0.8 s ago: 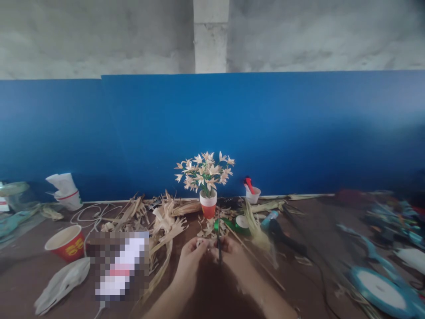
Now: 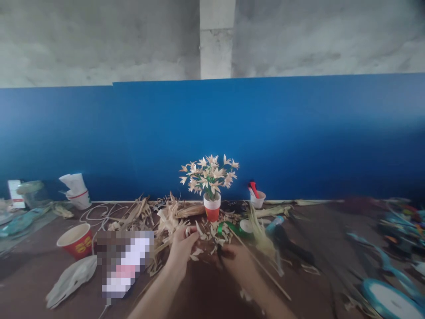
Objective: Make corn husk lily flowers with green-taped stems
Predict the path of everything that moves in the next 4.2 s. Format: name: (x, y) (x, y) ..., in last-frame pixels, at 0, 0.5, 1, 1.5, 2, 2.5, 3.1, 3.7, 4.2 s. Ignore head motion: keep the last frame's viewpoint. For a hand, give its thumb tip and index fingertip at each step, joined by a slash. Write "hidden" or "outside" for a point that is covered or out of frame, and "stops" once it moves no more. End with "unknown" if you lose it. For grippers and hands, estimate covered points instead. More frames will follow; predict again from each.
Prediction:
dark-handled scissors: (220, 249) (223, 244) (223, 243) (226, 242) (230, 230) (232, 231) (217, 248) (210, 254) (210, 255)
broad tapered corn husk: hidden hidden (174, 213) (173, 205) (210, 234) (209, 236) (189, 236) (184, 241) (185, 243)
left hand: (203, 232)/(199, 232) (193, 219)/(200, 211) (189, 224)/(190, 226) (176, 208)/(182, 213) (210, 247)/(223, 239) (219, 240)/(218, 242) (196, 232)/(193, 235) (195, 233)/(194, 234) (200, 237)/(197, 237)
right hand: (216, 257)/(217, 261) (224, 254)/(218, 245) (222, 254)/(217, 245) (218, 255)/(219, 246) (225, 247)/(226, 238) (220, 250)/(226, 238) (214, 259)/(215, 259) (211, 271)/(204, 271) (208, 267)/(206, 269)

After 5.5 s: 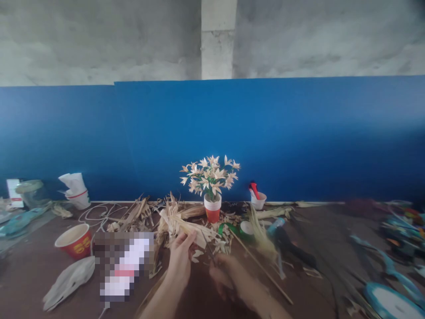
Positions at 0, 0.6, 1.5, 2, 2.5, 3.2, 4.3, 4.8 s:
broad tapered corn husk: (195, 231) (196, 230) (199, 235) (201, 238) (199, 235) (199, 234) (197, 231) (197, 231)
right hand: (208, 269)/(211, 273) (209, 274)/(211, 276) (215, 285)/(217, 285) (219, 287)/(220, 289) (219, 293)/(218, 291) (216, 290)/(216, 287) (217, 283)/(217, 283) unknown

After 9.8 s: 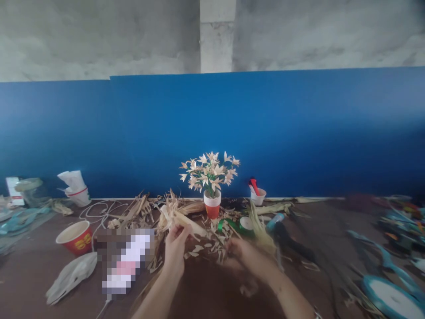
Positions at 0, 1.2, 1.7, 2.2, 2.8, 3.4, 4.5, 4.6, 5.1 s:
dark-handled scissors: (226, 247) (240, 231) (244, 231) hidden hidden hidden hidden hidden hidden
broad tapered corn husk: (188, 223) (187, 229) (188, 229) (189, 228) (187, 228) (187, 228) (198, 226) stops
thin wooden stick: (238, 235) (238, 235) (238, 235) (238, 235) (249, 248) (269, 251) (221, 242) (221, 242) (216, 240)
left hand: (191, 225)/(188, 227) (205, 248)/(208, 250) (205, 247)/(208, 251) (206, 247)/(209, 251) (206, 241)/(208, 241) (206, 237)/(202, 235) (211, 244)/(215, 245) (211, 243)/(214, 245) (214, 243)/(215, 246)
right hand: (224, 259)/(226, 253) (241, 239)/(246, 229) (242, 239)/(243, 228) (242, 235)/(240, 224) (248, 231)/(246, 234) (242, 237)/(246, 249) (221, 244)/(213, 239) stops

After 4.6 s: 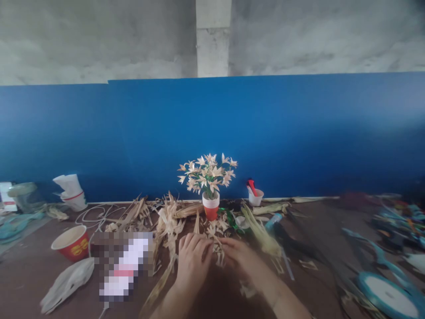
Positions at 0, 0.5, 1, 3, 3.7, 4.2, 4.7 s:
broad tapered corn husk: (197, 228) (196, 230) (196, 231) hidden (182, 218) (178, 224) (179, 222)
thin wooden stick: (220, 243) (215, 241) (219, 249) (230, 243) stops
left hand: (210, 245)/(213, 246) (214, 244)/(214, 247) (212, 245)/(208, 255) unknown
right hand: (220, 245)/(212, 240) (218, 247)/(210, 240) (218, 252)/(207, 241) (237, 241)/(232, 242) stops

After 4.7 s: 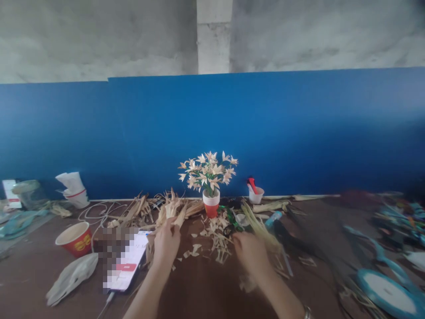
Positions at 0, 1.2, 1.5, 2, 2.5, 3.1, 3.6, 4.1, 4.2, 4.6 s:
broad tapered corn husk: (180, 219) (183, 220) (183, 220) (183, 220) (183, 220) (183, 220) (178, 220) (173, 219) (172, 219) (167, 219)
left hand: (175, 226)/(177, 219) (197, 247)/(209, 243) (192, 243)/(201, 242) (188, 236)/(195, 231) (197, 244)/(205, 235) (185, 238)/(194, 227) (183, 236)/(183, 229) (182, 235)/(185, 236) (182, 231)/(185, 231) (171, 222)/(169, 222)
right hand: (237, 239)/(233, 242) (233, 249)/(223, 246) (238, 247)/(224, 243) (232, 254)/(223, 253) (250, 238)/(243, 235) (249, 239)/(243, 237) (248, 238)/(239, 233) (255, 238)/(245, 229) (253, 237)/(245, 229) (255, 236)/(247, 222)

